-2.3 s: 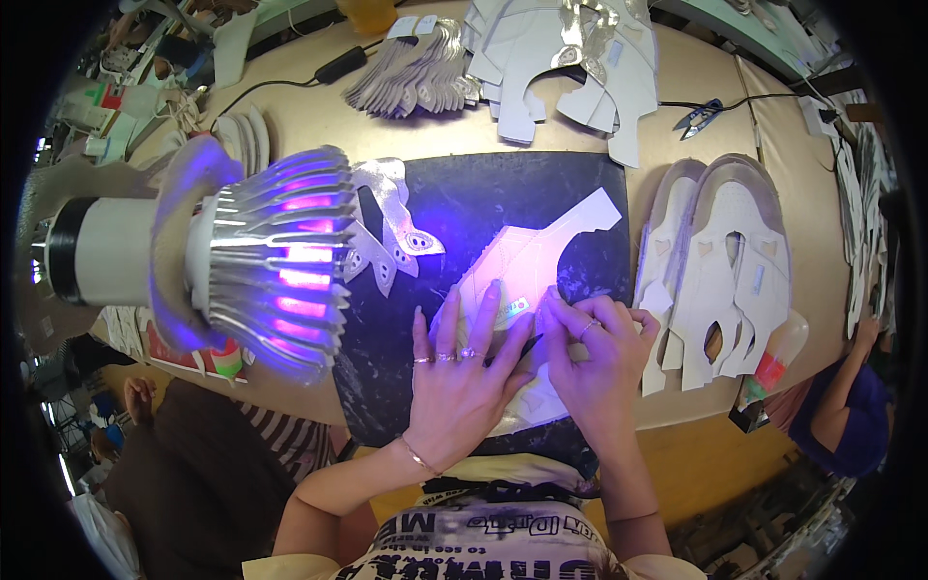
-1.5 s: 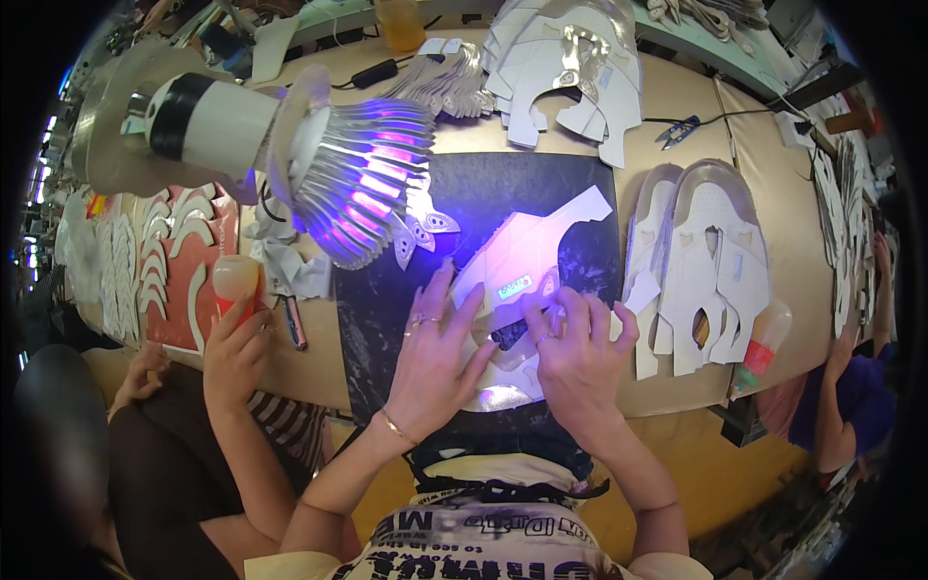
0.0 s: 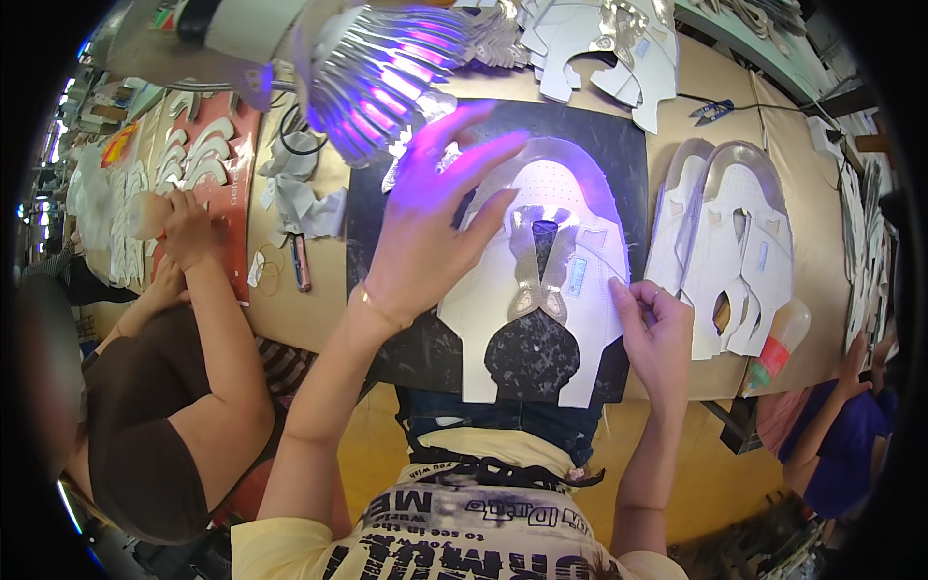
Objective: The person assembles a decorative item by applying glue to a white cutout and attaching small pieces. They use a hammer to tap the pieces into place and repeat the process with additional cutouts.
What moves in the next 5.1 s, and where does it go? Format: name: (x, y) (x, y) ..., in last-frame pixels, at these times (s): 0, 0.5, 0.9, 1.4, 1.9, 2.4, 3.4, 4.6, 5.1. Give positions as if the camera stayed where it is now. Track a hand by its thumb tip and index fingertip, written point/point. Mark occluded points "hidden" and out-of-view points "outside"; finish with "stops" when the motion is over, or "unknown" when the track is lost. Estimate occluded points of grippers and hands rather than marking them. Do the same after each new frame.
glue bottle with red band and green cap: (782, 339) (782, 339) (782, 339) (782, 339) (777, 331) (781, 328) (789, 320) stops
hammer with wooden handle: hidden hidden hidden hidden hidden hidden (791, 254) (577, 250) (599, 266)
left hand: (497, 193)/(514, 147) (422, 296)/(425, 297) (459, 340)/(473, 340) (536, 342)/(546, 273) (526, 316)/(535, 246) (527, 313)/(534, 249) (529, 315)/(534, 252) (508, 343)/(491, 283) (506, 338)/(490, 278)
right hand: (615, 282)/(619, 302) (618, 292)/(624, 310) (626, 295)/(637, 288) (772, 359)/(783, 361) (759, 345)/(786, 337) (756, 297)/(781, 266) (774, 256)/(787, 249) (587, 269)/(592, 230) (575, 298)/(586, 253)

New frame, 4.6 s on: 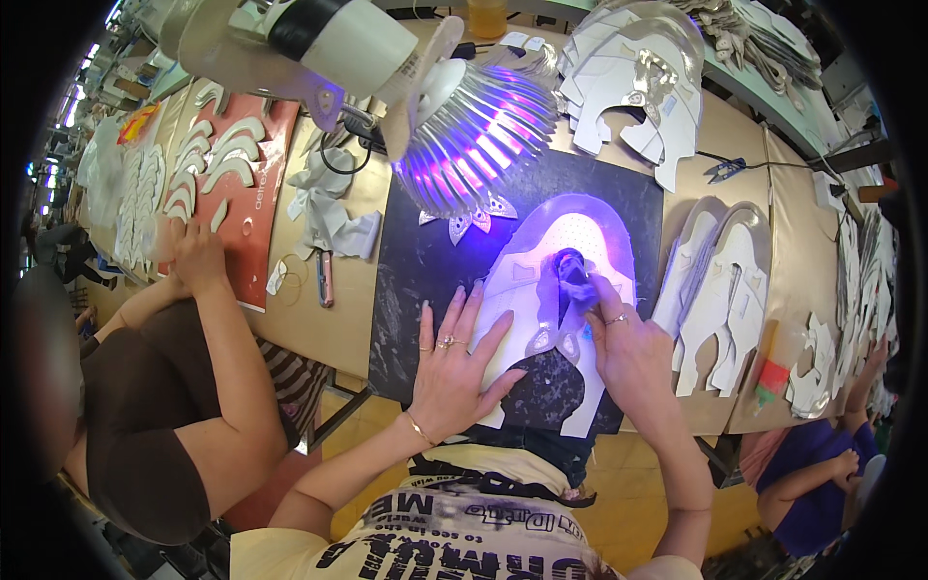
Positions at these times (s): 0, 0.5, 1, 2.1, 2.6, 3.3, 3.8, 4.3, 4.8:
hammer with wooden handle: (592, 294) (613, 313) (605, 329) (549, 381) (633, 414) (688, 313) (667, 198) (664, 218) (664, 218)
left hand: (519, 373)/(509, 317) (518, 368)/(509, 312) (512, 372)/(529, 342) (501, 373)/(499, 362) (504, 370)/(523, 350) (544, 348)/(555, 299) (527, 356)/(540, 308) (549, 347)/(552, 292) (546, 338)/(545, 281)
right hand: (599, 312)/(606, 277) (588, 339)/(601, 299) (605, 354)/(614, 328) (568, 402)/(562, 363) (619, 423)/(632, 395) (675, 328)/(672, 305) (665, 200)/(667, 203) (564, 271)/(567, 250) (564, 251)/(603, 200)

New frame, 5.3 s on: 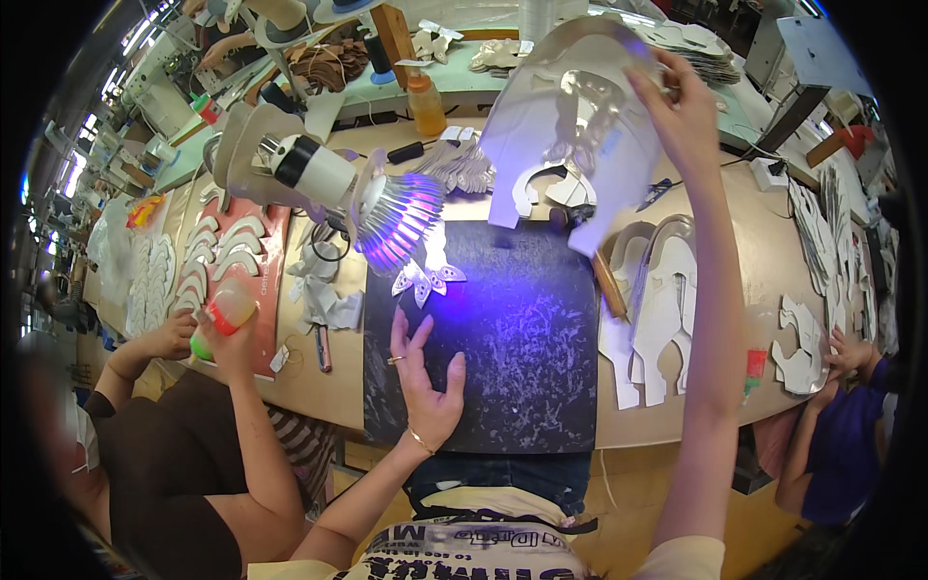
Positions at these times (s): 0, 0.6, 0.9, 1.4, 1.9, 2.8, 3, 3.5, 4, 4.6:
white shoe upper with silver trim: (577, 123) (556, 139) stops
plain white shoe upper: (671, 297) (678, 301) (681, 295) (721, 300) (526, 363) stops
glue bottle with red band and green cap: (755, 355) (755, 355) (755, 355) (755, 355) (755, 355) (759, 334) (660, 309) (603, 297) (563, 301) (581, 351)
left hand: (457, 357)/(426, 320) (477, 367)/(465, 333) (478, 362)/(468, 331) (478, 364)/(468, 336) (427, 352)/(428, 333) (486, 353)/(483, 338) (478, 358)/(466, 325) (503, 398)/(466, 333) unknown
right hand: (634, 89)/(653, 67) (695, 246)/(708, 230) (710, 233)/(717, 222) (780, 261)/(782, 240) (655, 273)/(674, 240) (749, 343)/(761, 307) (608, 334)/(646, 292) (556, 305)/(582, 281) (522, 311)/(537, 290) (526, 370)/(532, 348)

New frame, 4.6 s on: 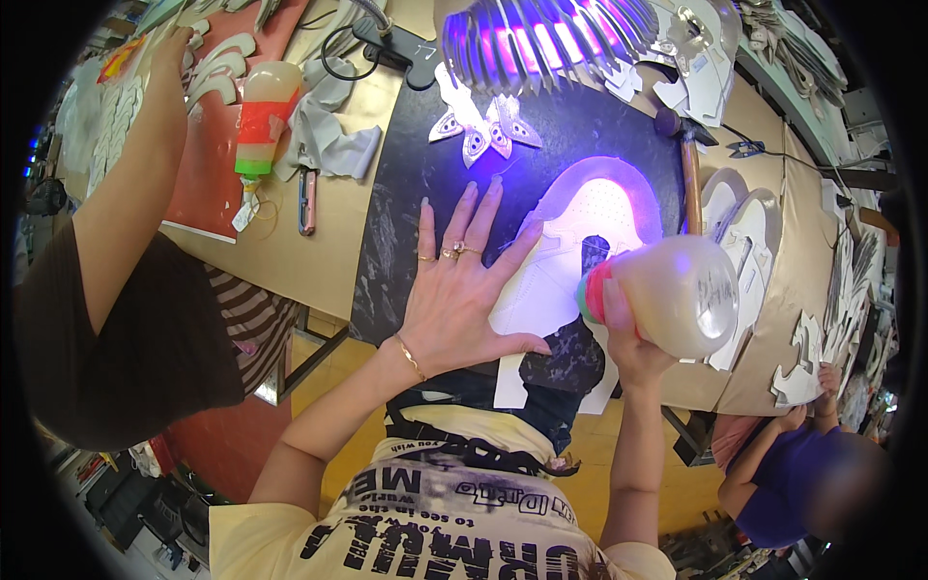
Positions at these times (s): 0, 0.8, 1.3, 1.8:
glue bottle with red band and green cap: (664, 294) (683, 314) (690, 221) (671, 255)
left hand: (541, 345)/(539, 218) (542, 346)/(523, 208) (538, 347)/(516, 208) (538, 350)/(515, 208)
right hand: (588, 292)/(607, 267) (630, 314)/(661, 282) (608, 205)/(638, 185) (582, 238)/(610, 220)

